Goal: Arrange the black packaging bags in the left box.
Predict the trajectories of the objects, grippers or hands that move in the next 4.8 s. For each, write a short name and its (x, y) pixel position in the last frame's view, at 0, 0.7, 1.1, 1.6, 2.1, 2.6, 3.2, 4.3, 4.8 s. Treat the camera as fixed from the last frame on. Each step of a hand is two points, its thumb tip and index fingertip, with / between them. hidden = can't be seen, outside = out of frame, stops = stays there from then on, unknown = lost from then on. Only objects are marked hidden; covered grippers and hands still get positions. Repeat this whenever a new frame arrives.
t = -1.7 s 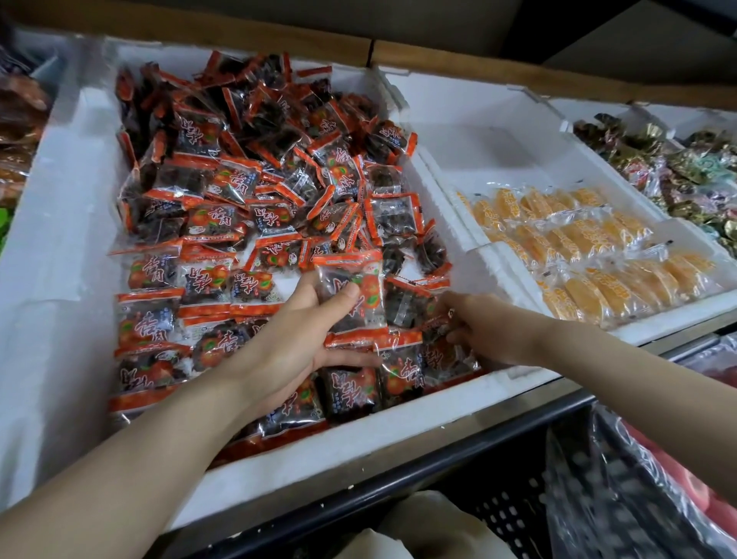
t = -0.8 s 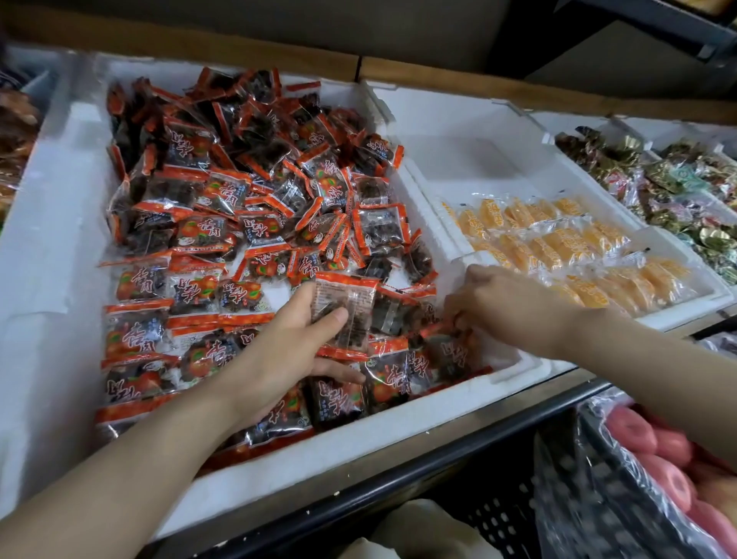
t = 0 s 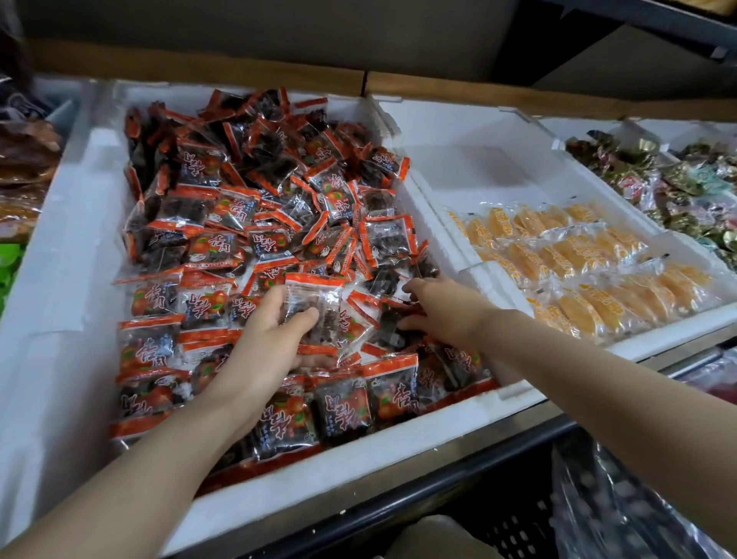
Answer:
bunch of black and orange snack packets: (312, 313) (277, 288) (295, 309) (297, 302) (305, 307) (229, 263) (231, 272) (242, 275) (224, 268)
black and orange snack packet: (389, 326) (330, 341) (316, 349) stops
black and orange snack packet: hidden hidden (363, 292) (347, 332) (351, 338) stops
black and orange snack packet: hidden hidden hidden hidden hidden (310, 245) (323, 263) (262, 278) hidden
black and orange snack packet: hidden hidden hidden hidden hidden hidden hidden (317, 260) (299, 251)
left hand: (318, 303)/(297, 275) (285, 274)/(273, 267) (294, 298)/(307, 290) (299, 295)/(299, 286) (306, 297)/(305, 277) (226, 255)/(229, 245) (232, 259)/(228, 249) (236, 241)/(210, 245) (218, 243)/(195, 243)
right hand: (397, 322)/(402, 293) (340, 329)/(353, 330) (376, 261)/(369, 265) (349, 303)/(335, 299) (350, 351)/(326, 304) (302, 287)/(315, 243) (314, 288)/(329, 248) (314, 271)/(324, 224) (298, 259)/(315, 247)

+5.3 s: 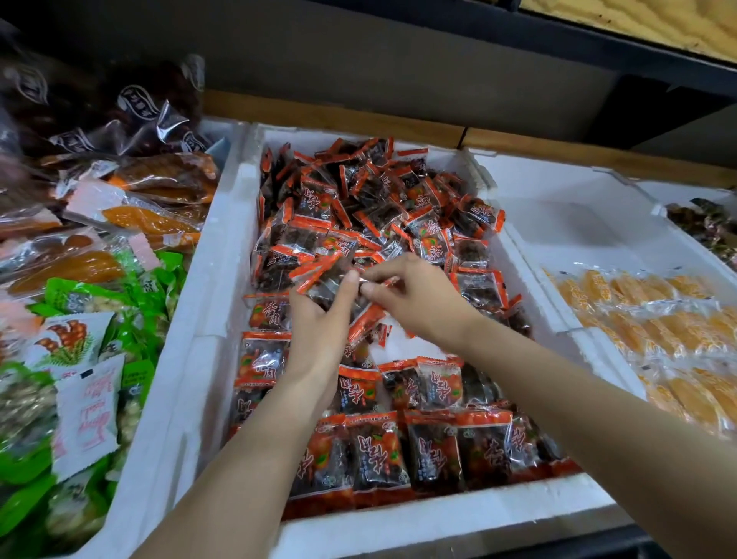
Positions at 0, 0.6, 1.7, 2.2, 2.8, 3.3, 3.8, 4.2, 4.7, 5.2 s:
bunch of black and orange snack packets: (334, 294) (329, 284) (218, 265) (248, 274) (254, 280) (262, 280) (266, 284) stops
black and orange snack packet: (360, 307) (360, 302) (265, 298) (289, 310) hidden hidden hidden hidden hidden hidden
black and orange snack packet: hidden (406, 276) (314, 317) (352, 342) hidden hidden hidden hidden hidden hidden
black and orange snack packet: hidden hidden (349, 392) (349, 392) (348, 380) (348, 381) (364, 392) (365, 383) (364, 378) (371, 379)
left hand: (360, 261)/(324, 268) (354, 265)/(306, 255) (254, 230)/(211, 220) (280, 270)/(253, 250) (288, 276)/(263, 252) (288, 276)/(263, 250) (293, 279)/(268, 252) stops
right hand: (364, 279)/(358, 274) (410, 284)/(423, 271) (297, 331)/(317, 294) (352, 304)/(357, 281) (307, 397)/(302, 362) (318, 391)/(314, 377) (349, 330)/(342, 312) (351, 391)/(337, 345) (348, 386)/(351, 351) (363, 339)/(363, 301)

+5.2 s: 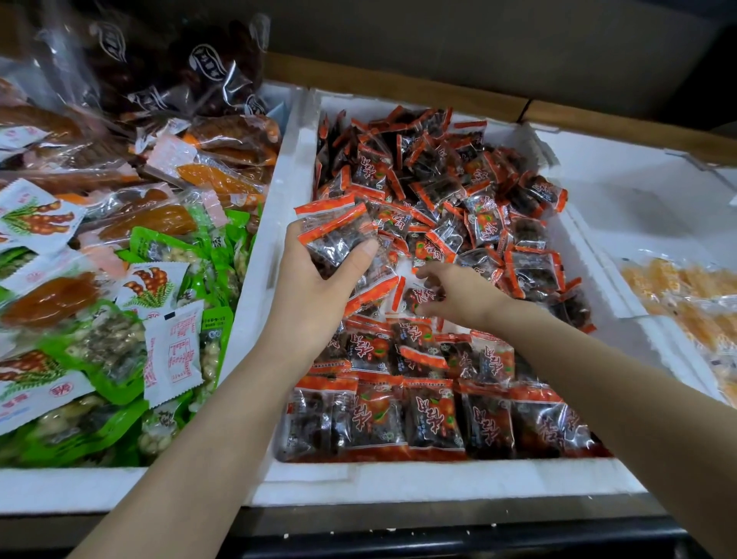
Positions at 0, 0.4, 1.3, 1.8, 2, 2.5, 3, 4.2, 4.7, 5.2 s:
bunch of black and orange snack packets: (341, 246) (340, 241) (340, 245) (415, 275) (441, 267) (405, 243) (438, 269) (408, 263) (422, 276) (452, 289)
black and orange snack packet: hidden hidden hidden hidden (487, 254) (459, 341) (459, 356) stops
black and orange snack packet: hidden hidden hidden hidden hidden hidden (503, 222) (502, 231) (509, 348) (509, 360)
left hand: (371, 241)/(345, 212) (369, 237)/(341, 211) (370, 239)/(344, 210) (457, 271)/(417, 247) (489, 237)/(438, 236) (432, 254)/(409, 223) (462, 269)/(438, 239) (419, 254)/(403, 245) (433, 265)/(420, 259) (460, 286)/(448, 278)
right hand: (415, 309)/(416, 273) (392, 287)/(417, 263) (402, 340)/(408, 312) (420, 316)/(426, 268) (468, 281)/(468, 274) (468, 328)/(497, 361) (465, 266)/(461, 249) (495, 232)/(506, 229) (500, 330)/(509, 312) (510, 275)/(505, 260)

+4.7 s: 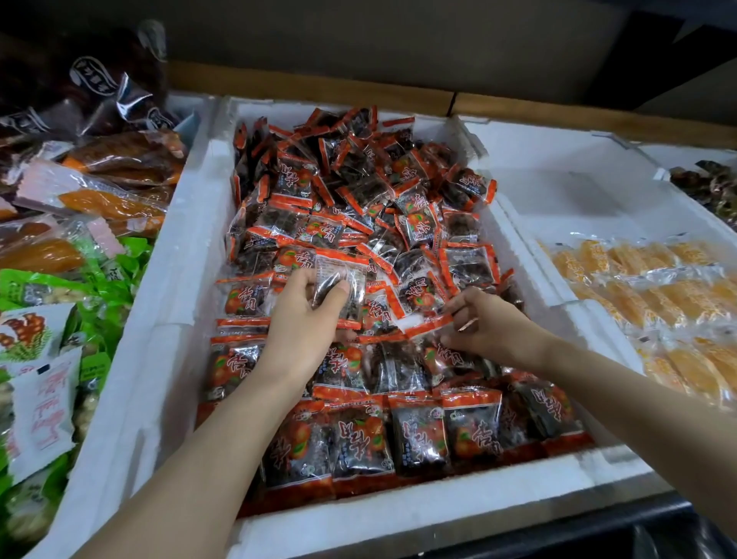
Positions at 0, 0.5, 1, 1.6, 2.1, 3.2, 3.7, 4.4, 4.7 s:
bunch of black and orange snack packets: (340, 288) (373, 299) hidden hidden hidden hidden hidden hidden hidden
black and orange snack packet: hidden (452, 291) (453, 263) (488, 251) (409, 307) (391, 320) (391, 320) hidden hidden
small stack of black and orange snack packets: hidden hidden hidden (414, 268) (355, 243) (370, 265) (375, 270) (383, 284) (381, 277)
black and orange snack packet: hidden hidden hidden hidden hidden (436, 287) (428, 303) stops
black and orange snack packet: hidden hidden hidden hidden (471, 266) (471, 266) (471, 266) (465, 248) (398, 274)
left hand: (349, 276)/(337, 270) (378, 295)/(369, 287) (405, 314)/(395, 286) (433, 279)/(417, 256) (368, 240)/(341, 225) (380, 261)/(365, 275) (384, 264)/(364, 283) (394, 267)/(370, 252) (381, 246)/(351, 241)
right hand: (435, 333)/(443, 313) (427, 278)/(425, 262) (448, 249)/(449, 244) (484, 238)/(488, 233) (402, 296)/(397, 287) (433, 259)/(443, 250) (435, 322)/(422, 278) (469, 248)/(467, 237) (395, 287)/(380, 265)

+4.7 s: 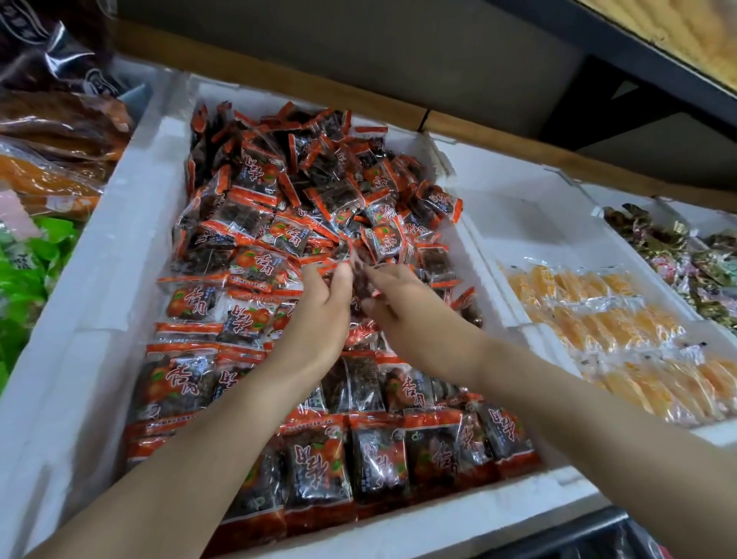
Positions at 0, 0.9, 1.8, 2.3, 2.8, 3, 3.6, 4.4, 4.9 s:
small stack of black and orange snack packets: (349, 288) (345, 284) (344, 281) (345, 286) (350, 288) (356, 294) (369, 310) stops
black and orange snack packet: hidden (422, 297) (421, 287) (421, 281) (430, 356) (437, 361) stops
black and orange snack packet: hidden hidden hidden hidden (463, 310) (461, 316) (482, 284) (474, 351) (467, 355)
left hand: (353, 256)/(319, 247) (363, 273)/(347, 260) (361, 273)/(331, 252) (363, 278)/(327, 255) (368, 282)/(331, 259) (378, 290)/(352, 270) (381, 287)/(383, 284) (379, 285)/(368, 279) (380, 286)/(362, 273)
right hand: (363, 299)/(348, 275) (419, 298)/(433, 294) (400, 334)/(390, 281) (416, 289)/(418, 239) (428, 351)/(430, 324) (437, 340)/(438, 305) (467, 293)/(474, 277) (485, 359)/(454, 341) (456, 295)/(450, 278)

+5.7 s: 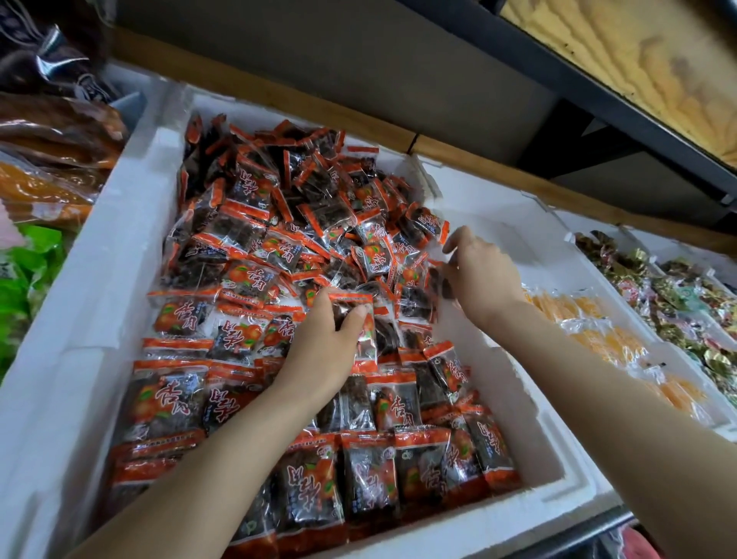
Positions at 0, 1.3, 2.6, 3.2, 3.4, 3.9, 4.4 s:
small stack of black and orange snack packets: (351, 326) (344, 316) (351, 324) (323, 312) (324, 315) (321, 315) (353, 333)
black and orange snack packet: (438, 280) (364, 288) (399, 315) (411, 322) (409, 329) (407, 334) hidden
left hand: (359, 295)/(349, 288) (369, 284)/(348, 254) (383, 299)/(379, 285) (345, 282)/(337, 269) (346, 283)/(338, 270) (343, 281)/(333, 271) (382, 288)/(381, 297)
right hand: (441, 259)/(447, 246) (406, 343)/(411, 324) (381, 327)/(383, 270) (405, 318)/(409, 303) (403, 324)/(405, 294) (412, 344)/(405, 314) (370, 327)/(376, 303)

